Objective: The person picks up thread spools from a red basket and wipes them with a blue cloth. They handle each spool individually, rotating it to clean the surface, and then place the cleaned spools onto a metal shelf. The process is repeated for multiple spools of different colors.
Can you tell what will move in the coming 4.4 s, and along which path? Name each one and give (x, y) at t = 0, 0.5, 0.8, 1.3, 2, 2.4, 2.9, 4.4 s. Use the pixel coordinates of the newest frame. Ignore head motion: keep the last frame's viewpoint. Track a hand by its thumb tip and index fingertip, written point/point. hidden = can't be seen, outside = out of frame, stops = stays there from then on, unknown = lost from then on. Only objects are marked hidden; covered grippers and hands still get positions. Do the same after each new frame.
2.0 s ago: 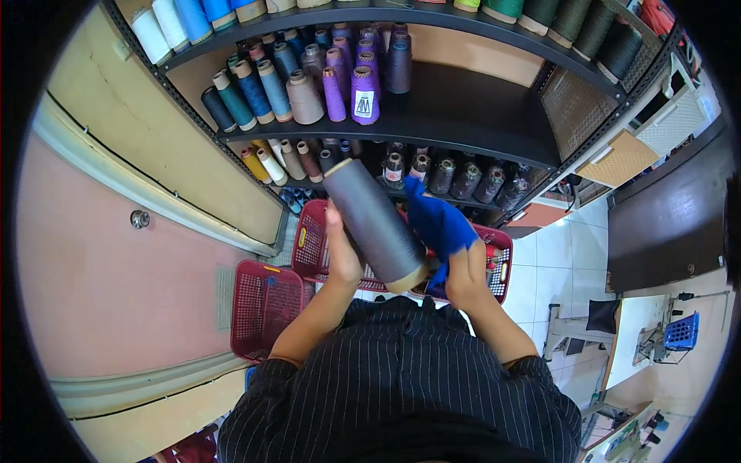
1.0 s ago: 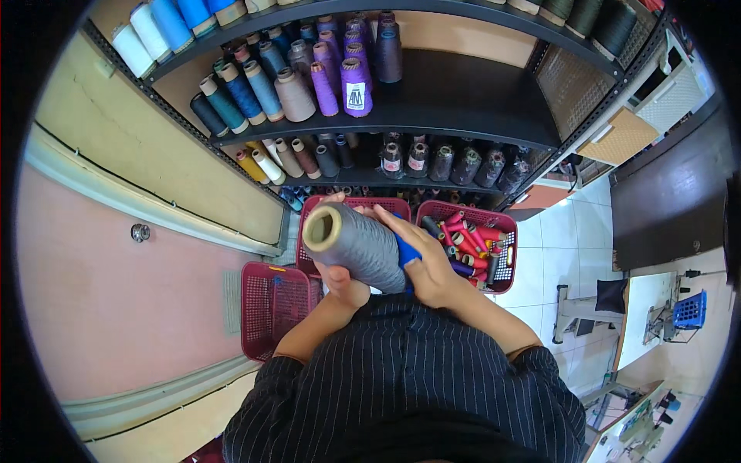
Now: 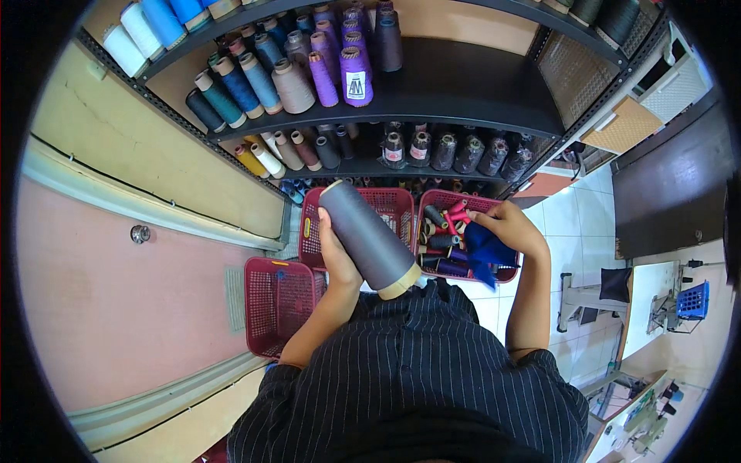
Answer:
large purple-gray thread spool: (369, 238) (367, 237) (364, 222) (387, 283) (382, 298) (388, 278) (371, 260) (479, 201)
blue cloth: (486, 251) (433, 247) (385, 275) (424, 294) (416, 307) (454, 258) (436, 252) (501, 230)
left hand: (316, 210)/(353, 199) (311, 215)/(347, 198) (327, 233)/(352, 190) (405, 319)/(392, 250) (388, 358)/(356, 291) (375, 334)/(350, 276) (328, 290)/(304, 240) (473, 181)/(463, 169)
right hand: (472, 215)/(485, 233) (461, 228)/(427, 211) (364, 281)/(351, 232) (398, 224)/(375, 193) (390, 246)/(355, 228) (473, 189)/(406, 191) (426, 214)/(406, 223) (502, 203)/(504, 154)

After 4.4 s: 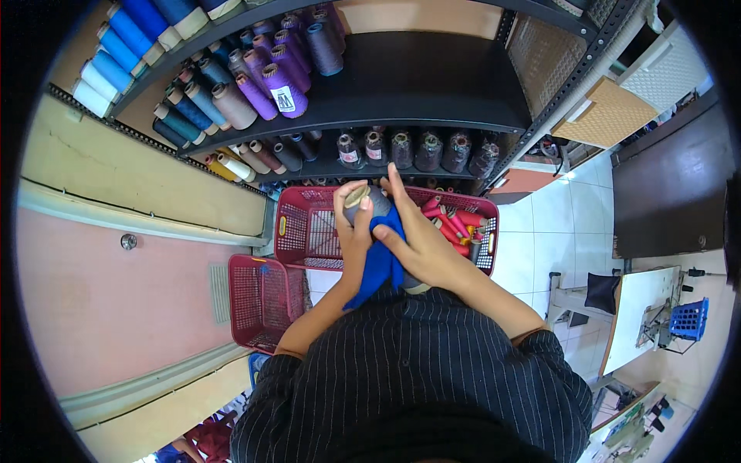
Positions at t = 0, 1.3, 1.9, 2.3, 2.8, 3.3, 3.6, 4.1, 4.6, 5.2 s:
large purple-gray thread spool: (375, 220) (414, 259) (405, 259) (389, 242) (362, 223) (387, 255) (364, 208) (379, 227) (369, 193) (367, 243)
blue cloth: (380, 257) (462, 205) (444, 199) (427, 185) (372, 235) (441, 250) (435, 184) (430, 258) (378, 243) (441, 234)
left hand: (362, 200)/(361, 185) (432, 211)/(441, 196) (404, 208)/(427, 188) (370, 187)/(391, 171) (343, 199)/(338, 182) (364, 293)/(343, 222) (319, 204)/(340, 174) (360, 243)/(348, 196) (362, 215)/(364, 191) (322, 266)/(329, 206)
right hand: (379, 228)/(394, 169) (461, 188)/(441, 180) (446, 193)/(440, 189) (461, 179)/(455, 182) (384, 272)/(373, 234) (410, 204)/(383, 223) (420, 209)/(419, 161) (401, 204)/(378, 200) (384, 255)/(373, 217) (405, 210)/(389, 218)

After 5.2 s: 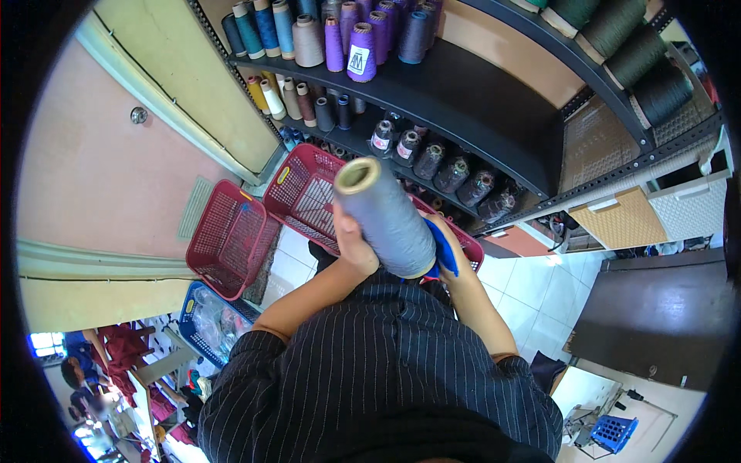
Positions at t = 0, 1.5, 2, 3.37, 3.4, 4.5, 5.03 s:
large purple-gray thread spool: (386, 219) (386, 218) (375, 214) (419, 292) (417, 286) (367, 212) (400, 252)
blue cloth: (442, 248) (407, 212) (429, 236) (473, 276) (477, 267) (396, 221) (437, 256)
left hand: (337, 218)/(364, 170) (375, 195)/(382, 178) (331, 201)/(355, 178) (430, 284)/(436, 254) (431, 278)/(436, 253) (325, 207)/(369, 168) (409, 286)/(405, 222)
right hand: (422, 210)/(403, 211) (405, 206)/(407, 177) (424, 215)/(413, 216) (474, 237)/(440, 265) (482, 232)/(447, 261) (390, 238)/(401, 186) (410, 208)/(386, 227)

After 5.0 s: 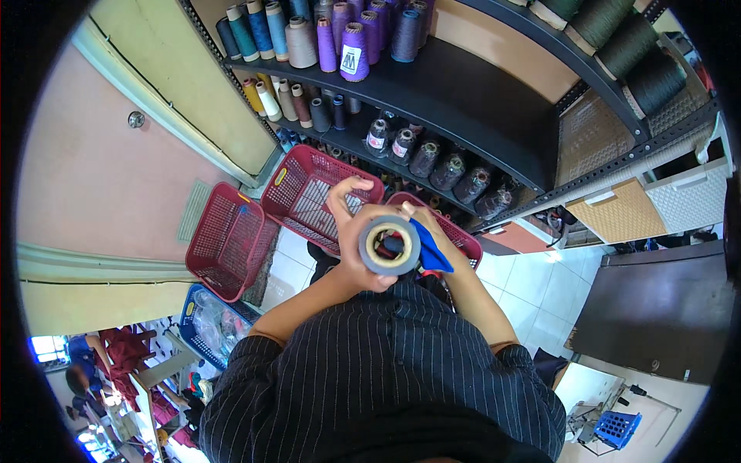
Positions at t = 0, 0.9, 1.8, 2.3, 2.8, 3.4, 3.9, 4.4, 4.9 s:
large purple-gray thread spool: (389, 244) (412, 207) (392, 48) stops
blue cloth: (431, 251) (430, 183) (494, 135) stops
left hand: (401, 279)/(396, 217) (420, 220)/(412, 189) (411, 55)/(395, 44) (407, 76)/(385, 62) (404, 76)/(384, 61) (400, 163)/(395, 132) (372, 212)/(378, 200) (407, 260)/(405, 250) (434, 272)/(436, 266)
right hand: (402, 204)/(379, 224) (425, 153)/(400, 167) (406, 100)/(421, 79) (406, 82)/(419, 73) (407, 80)/(421, 68) (450, 162)/(463, 152) (434, 306)/(444, 309) (437, 328)/(442, 332) (433, 299)/(435, 299)

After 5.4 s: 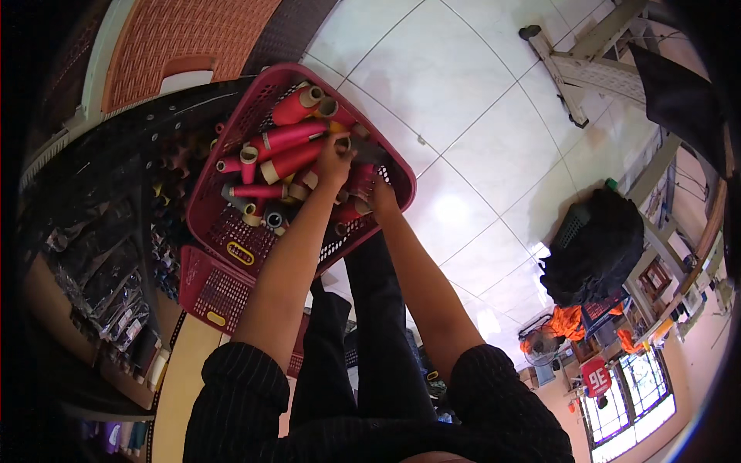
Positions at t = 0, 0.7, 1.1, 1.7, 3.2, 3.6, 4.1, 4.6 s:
slim green-gray thread spool: (365, 150) (230, 242) (269, 417) (227, 462) outside outside outside outside
left hand: (356, 155)/(346, 134) (210, 300)/(239, 252) (247, 417)/(245, 377) (208, 459)/(212, 445) outside outside outside outside
right hand: (375, 172)/(365, 175) (254, 291)/(255, 223) outside/(184, 451) unknown

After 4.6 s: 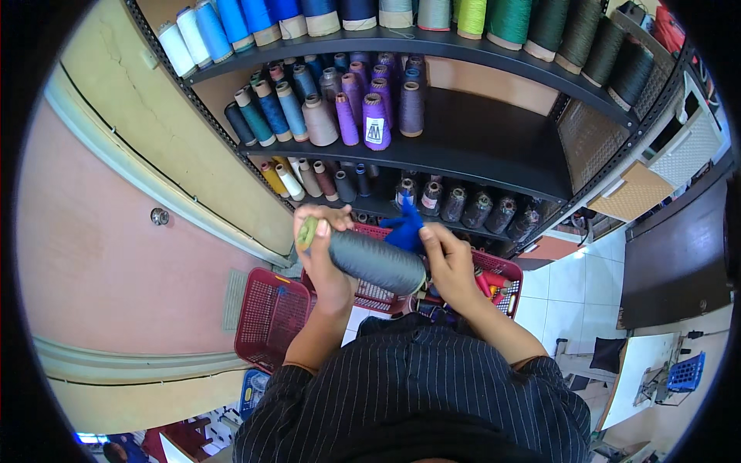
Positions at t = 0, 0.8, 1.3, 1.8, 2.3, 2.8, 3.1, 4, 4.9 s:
blue cloth: (406, 229) (410, 243) (404, 259) (427, 315) (535, 335) (534, 372) (548, 367) (492, 365) (503, 374)
slim green-gray thread spool: (366, 259) (386, 312) (388, 313) (435, 363) (477, 405) (487, 410) (489, 414) (454, 409) (443, 392)
left hand: (322, 223)/(323, 209) (380, 369)/(364, 346) (359, 384)/(361, 348) (417, 400)/(412, 369) (489, 368)/(499, 352) (493, 366)/(508, 343) (505, 369)/(515, 350) (459, 356)/(483, 333) (458, 343)/(472, 335)
right hand: (423, 235)/(417, 237) (440, 263)/(425, 258) (432, 258)/(427, 265) (454, 318)/(440, 300) (539, 334)/(531, 323) (551, 346)/(548, 334) (556, 349)/(558, 335) (489, 357)/(480, 345) (533, 361)/(535, 358)

